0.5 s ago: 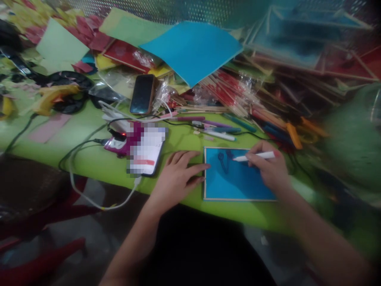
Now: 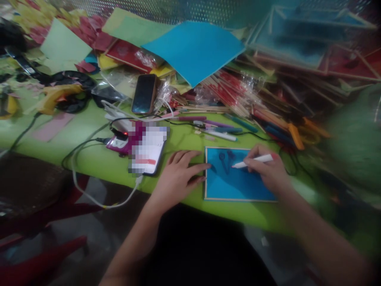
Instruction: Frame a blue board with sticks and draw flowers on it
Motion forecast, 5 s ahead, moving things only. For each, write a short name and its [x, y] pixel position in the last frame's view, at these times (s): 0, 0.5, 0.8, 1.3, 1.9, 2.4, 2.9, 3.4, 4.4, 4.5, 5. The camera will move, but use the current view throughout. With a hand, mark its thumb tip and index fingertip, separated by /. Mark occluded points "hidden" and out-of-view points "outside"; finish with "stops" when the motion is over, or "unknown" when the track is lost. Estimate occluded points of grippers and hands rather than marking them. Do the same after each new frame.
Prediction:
right hand: [242, 159]/[248, 163] [242, 160]/[248, 164] [249, 154]/[255, 157] [247, 153]/[254, 157] [241, 162]/[248, 166] [243, 161]/[249, 164] [240, 163]/[245, 164] [240, 163]/[244, 166] [238, 158]/[243, 160] [239, 158]/[243, 160] [240, 160]/[245, 163]

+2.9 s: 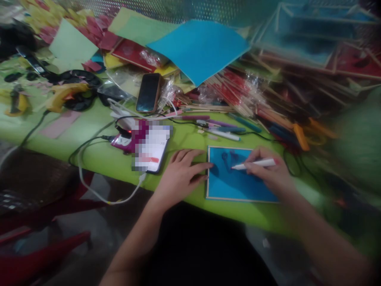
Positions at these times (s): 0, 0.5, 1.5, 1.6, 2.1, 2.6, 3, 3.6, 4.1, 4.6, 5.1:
white marker with red end: [255, 164] [255, 164] [253, 159] [253, 160] [255, 161] [256, 162] [255, 166] [253, 167] [249, 167] [242, 165] [239, 161]
right hand: [243, 162]/[248, 164] [243, 163]/[247, 166] [241, 157]/[246, 160] [242, 157]/[246, 160] [243, 160]/[248, 163] [243, 160]/[249, 163] [242, 166]/[248, 169] [242, 168]/[248, 171] [237, 167]/[242, 171] [230, 165]/[235, 167] [227, 160]/[231, 161]

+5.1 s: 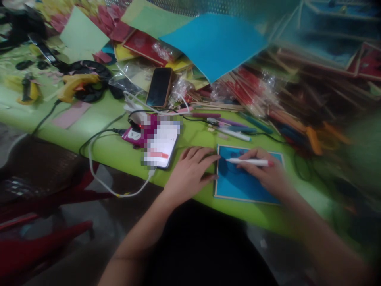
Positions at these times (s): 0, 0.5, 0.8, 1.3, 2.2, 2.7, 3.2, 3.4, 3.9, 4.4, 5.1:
white marker with red end: [250, 161] [252, 162] [254, 164] [260, 167] [269, 167] [278, 163] [284, 159] [283, 160] [276, 164] [268, 170] [306, 155]
right hand: [238, 160]/[241, 161] [238, 160]/[243, 162] [240, 162]/[246, 165] [246, 165]/[253, 169] [257, 166]/[263, 170] [266, 161]/[270, 165] [272, 157]/[275, 160] [272, 157]/[275, 162] [264, 161]/[268, 166] [256, 167]/[260, 172] [291, 150]/[298, 150]

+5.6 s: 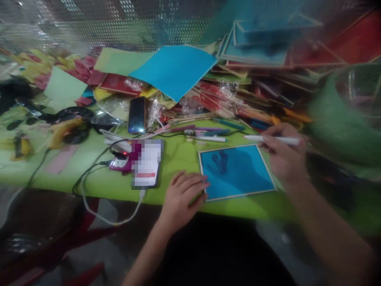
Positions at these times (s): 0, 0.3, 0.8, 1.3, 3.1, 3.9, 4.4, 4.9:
white marker with red end: [274, 140] [275, 140] [278, 141] [279, 141] [236, 159] [235, 160] [235, 158] [236, 155]
blue board framed with sticks: [235, 171] [235, 170] [238, 172] [227, 164] stops
left hand: [204, 189]/[209, 185] [216, 202]/[223, 189] [235, 226]/[240, 214] [225, 212]/[237, 190] unknown
right hand: [262, 137]/[268, 136] [261, 137]/[265, 137] [266, 138]/[268, 139] [267, 138]/[269, 139] [226, 160]/[229, 160] [225, 162]/[228, 162] [225, 159]/[228, 160] [226, 156]/[229, 157]

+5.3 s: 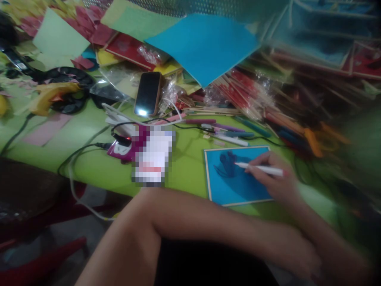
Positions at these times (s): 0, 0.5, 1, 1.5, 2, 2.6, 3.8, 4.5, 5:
white marker with red end: [261, 168] [261, 171] [263, 172] [308, 158] [317, 153] [312, 156] [286, 157] stops
right hand: [248, 166]/[251, 168] [248, 169]/[251, 171] [250, 168]/[253, 171] [290, 154]/[296, 151] [304, 148]/[305, 149] [297, 150]/[300, 151] [274, 154]/[278, 157] stops

